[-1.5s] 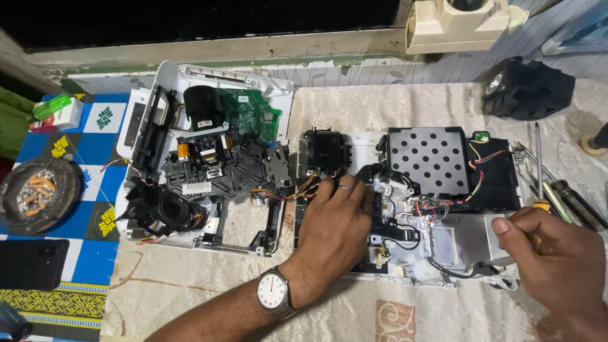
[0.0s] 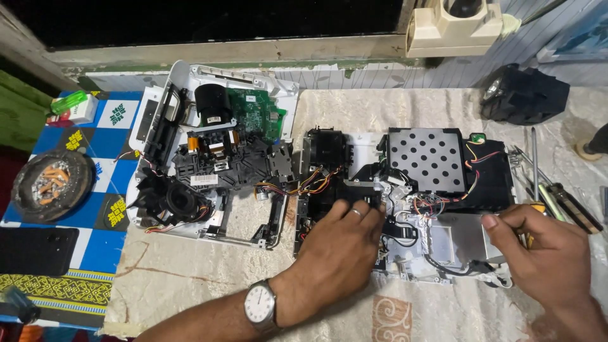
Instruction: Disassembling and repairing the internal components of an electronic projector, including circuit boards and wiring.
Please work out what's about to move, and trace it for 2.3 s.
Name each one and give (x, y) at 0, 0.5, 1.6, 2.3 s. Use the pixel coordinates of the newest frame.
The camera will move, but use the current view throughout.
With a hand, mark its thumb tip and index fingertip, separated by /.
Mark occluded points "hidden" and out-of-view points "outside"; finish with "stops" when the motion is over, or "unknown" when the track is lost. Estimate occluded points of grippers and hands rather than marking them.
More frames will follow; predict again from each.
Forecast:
left hand: (368, 252)/(379, 214) (323, 204)/(322, 151) (339, 203)/(313, 210) (345, 199)/(316, 197)

